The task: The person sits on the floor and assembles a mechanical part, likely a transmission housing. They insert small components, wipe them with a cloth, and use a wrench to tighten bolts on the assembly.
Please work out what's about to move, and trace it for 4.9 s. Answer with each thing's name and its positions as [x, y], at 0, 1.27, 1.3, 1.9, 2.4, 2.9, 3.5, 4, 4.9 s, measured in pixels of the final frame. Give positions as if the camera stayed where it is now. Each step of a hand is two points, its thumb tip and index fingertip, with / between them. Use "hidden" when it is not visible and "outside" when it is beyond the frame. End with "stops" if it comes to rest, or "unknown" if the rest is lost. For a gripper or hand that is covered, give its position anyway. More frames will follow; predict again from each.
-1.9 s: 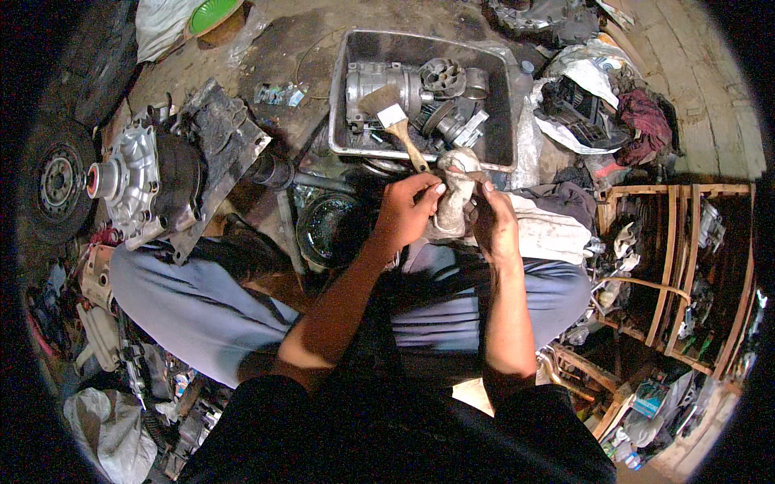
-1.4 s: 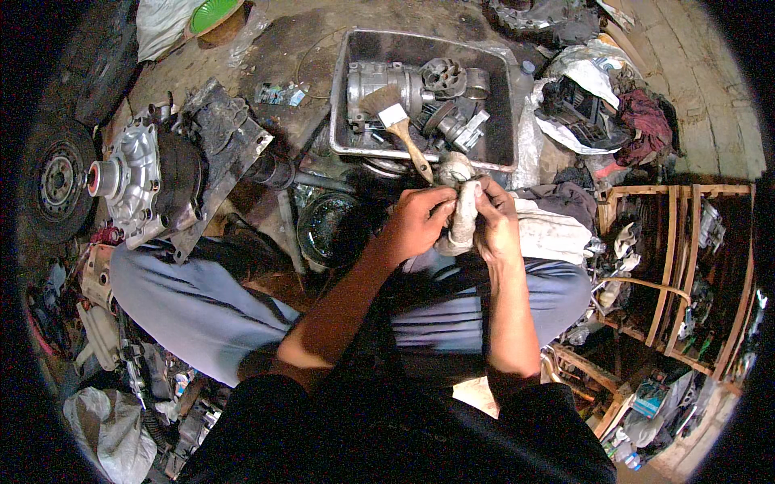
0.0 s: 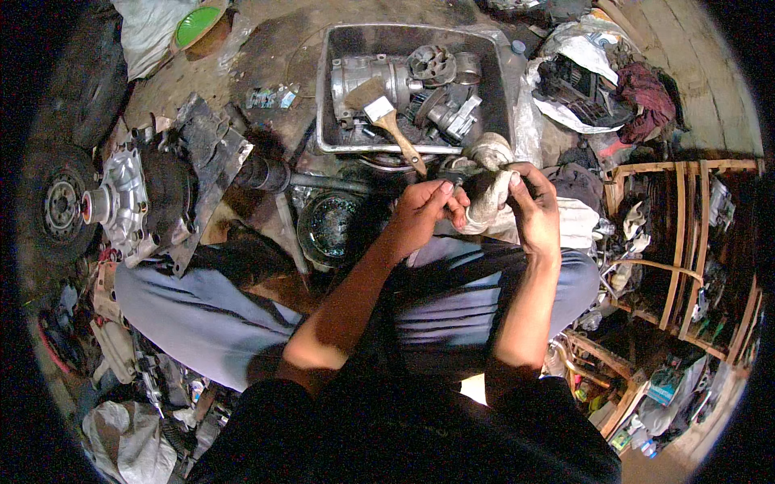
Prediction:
stained white cloth: [489, 197] [487, 200] [488, 196] [529, 213] [561, 228] stops
small dark bolt: [464, 194] hidden hidden [427, 145] [283, 171] [131, 134] [159, 122] [148, 146] [153, 139]
left hand: [448, 181]/[459, 207] [470, 198]/[471, 209] [471, 198]/[471, 208] [416, 162]/[413, 149] [288, 183]/[266, 166] unknown
right hand: [509, 177]/[502, 178] [500, 164]/[491, 174] [504, 161]/[495, 170] [440, 148]/[437, 132] [295, 171]/[289, 156] [137, 132]/[133, 120] [165, 121]/[159, 109] [160, 143]/[148, 138] [160, 140]/[152, 133]

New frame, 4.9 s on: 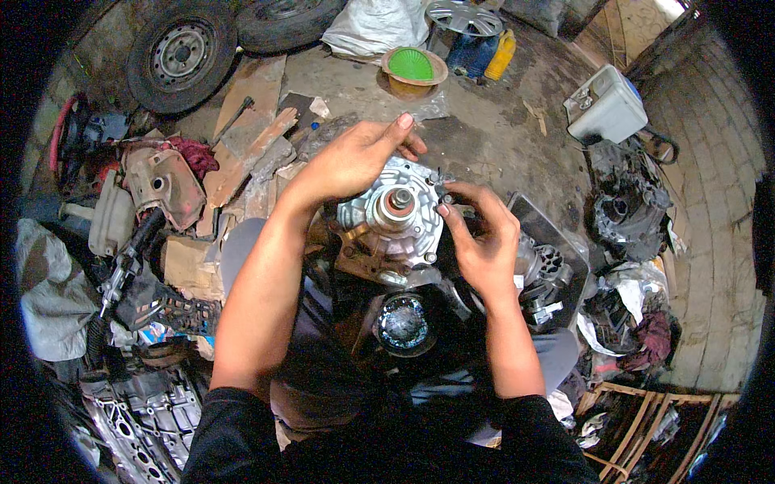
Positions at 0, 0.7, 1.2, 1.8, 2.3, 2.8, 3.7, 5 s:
stained white cloth: [559, 403] [559, 403] [559, 403] [559, 403] [559, 403] [545, 397] [525, 387] [548, 400]
left hand: [408, 117]/[416, 153] [410, 120]/[416, 156] [409, 123]/[417, 156] [410, 123]/[418, 157] [409, 123]/[417, 155] [376, 83]/[392, 105] [474, 375]/[482, 368] [423, 383]/[410, 370]
right hand: [452, 208]/[450, 196] [452, 206]/[454, 199] [453, 207]/[452, 197] [455, 208]/[456, 199] [457, 207]/[459, 203] [499, 201]/[503, 197] [483, 378]/[494, 364] [408, 360]/[416, 356]

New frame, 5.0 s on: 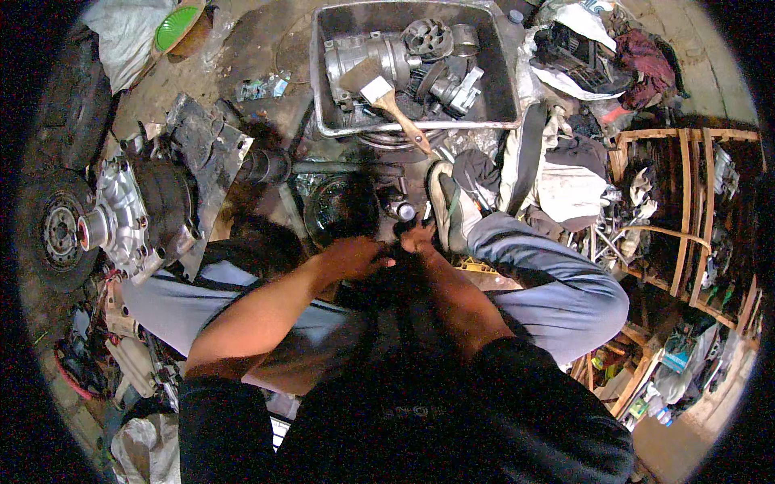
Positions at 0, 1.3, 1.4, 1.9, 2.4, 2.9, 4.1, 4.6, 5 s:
silver open-end wrench: hidden hidden hidden hidden [395, 242] [420, 285] hidden hidden [47, 219]
left hand: [393, 264]/[378, 256] [386, 267]/[372, 258] [383, 268]/[368, 260] [383, 264]/[368, 257] [387, 257]/[379, 241] [430, 254]/[429, 265] [399, 280]/[409, 226] unknown
right hand: [401, 231]/[407, 222] [404, 221]/[404, 220] [402, 219]/[402, 220] [396, 234]/[398, 220] [410, 228]/[414, 223] [464, 230]/[462, 229] [472, 206]/[454, 198] [259, 160]/[259, 116] [155, 106]/[167, 93]

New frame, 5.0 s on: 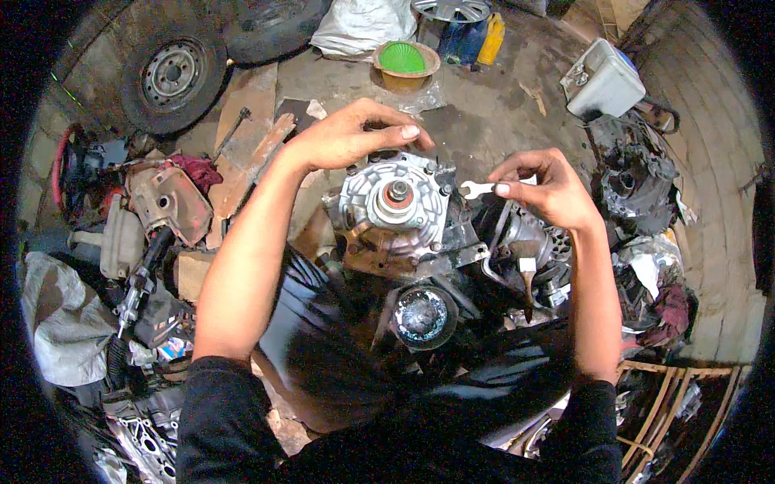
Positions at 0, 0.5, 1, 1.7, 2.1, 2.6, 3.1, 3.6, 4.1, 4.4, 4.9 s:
silver open-end wrench: [494, 188] [477, 180] [475, 173] [473, 182] [478, 196] [450, 217] [494, 186] [470, 171] [468, 221] [482, 213] [520, 141]
left hand: [419, 137]/[423, 147] [428, 126]/[440, 135] [427, 133]/[439, 142] [432, 150]/[436, 160] [433, 167]/[442, 165] [428, 168]/[438, 166] [433, 167]/[448, 164] [434, 168]/[451, 163] [435, 168]/[453, 161] [431, 170]/[448, 163] [434, 169]/[441, 161]
right hand: [502, 192]/[497, 184] [470, 201]/[461, 173] [447, 200]/[451, 177] [485, 183]/[473, 177] [485, 200]/[478, 190] [448, 218]/[456, 214] [488, 183]/[490, 180] [466, 176]/[466, 171] [467, 214]/[456, 225] [487, 223]/[474, 218] [550, 128]/[527, 134]

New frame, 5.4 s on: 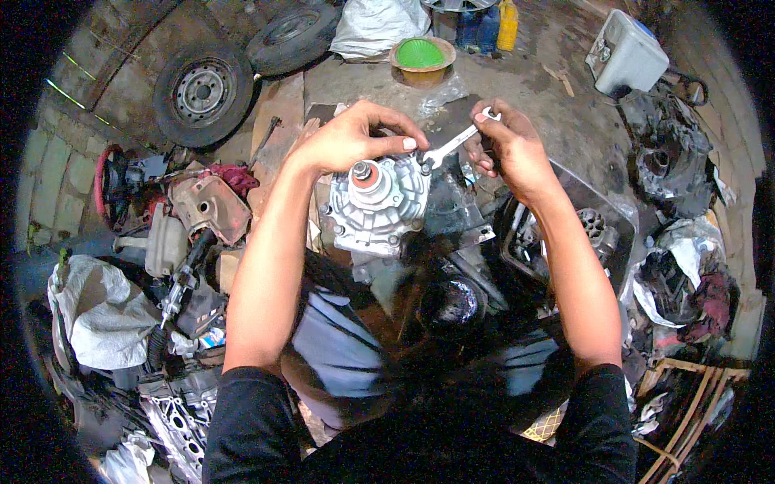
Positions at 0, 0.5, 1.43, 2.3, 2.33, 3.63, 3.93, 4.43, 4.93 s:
silver open-end wrench: [460, 138] [459, 140] [456, 202] [469, 159] [468, 158] [485, 181] [484, 164] [465, 155] [460, 201]
left hand: [414, 148]/[422, 145] [417, 156]/[425, 152] [421, 154]/[425, 152] [421, 154]/[430, 149] [421, 154]/[430, 149] [427, 152]/[437, 151] [414, 133]/[441, 133] stops
right hand: [478, 114]/[471, 118] [472, 113]/[467, 112] [461, 213]/[472, 237] [486, 144]/[491, 158] [485, 143]/[490, 156] [487, 191]/[487, 205] [480, 157]/[501, 176] [458, 154]/[486, 163] [462, 199]/[458, 223]

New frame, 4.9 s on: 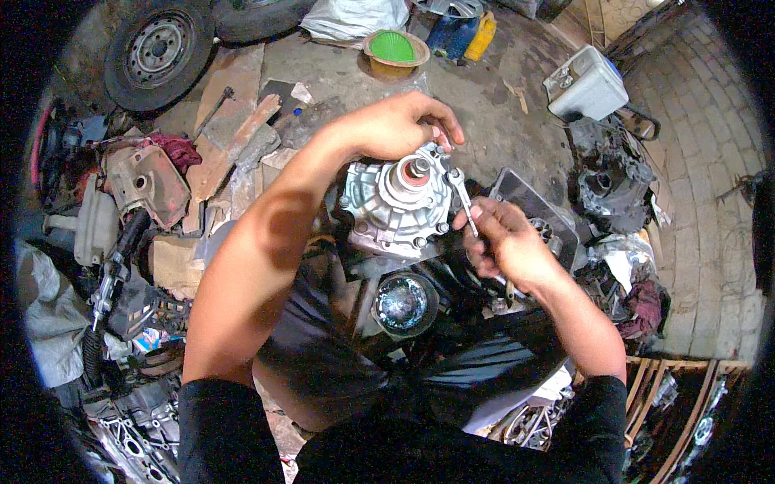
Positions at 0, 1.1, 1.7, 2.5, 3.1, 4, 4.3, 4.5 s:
silver open-end wrench: [467, 206] [475, 160] [478, 201] [487, 162] [465, 160] [478, 217] [487, 175] [486, 166]
left hand: [434, 136]/[455, 142] [450, 149]/[455, 147] [441, 149]/[455, 143] stops
right hand: [471, 205]/[462, 226] [477, 156]/[486, 164] [471, 195]/[481, 215] [486, 159]/[493, 172] [465, 154]/[468, 154] [485, 231]/[470, 235] [497, 173]/[499, 188] [492, 164]/[498, 177]

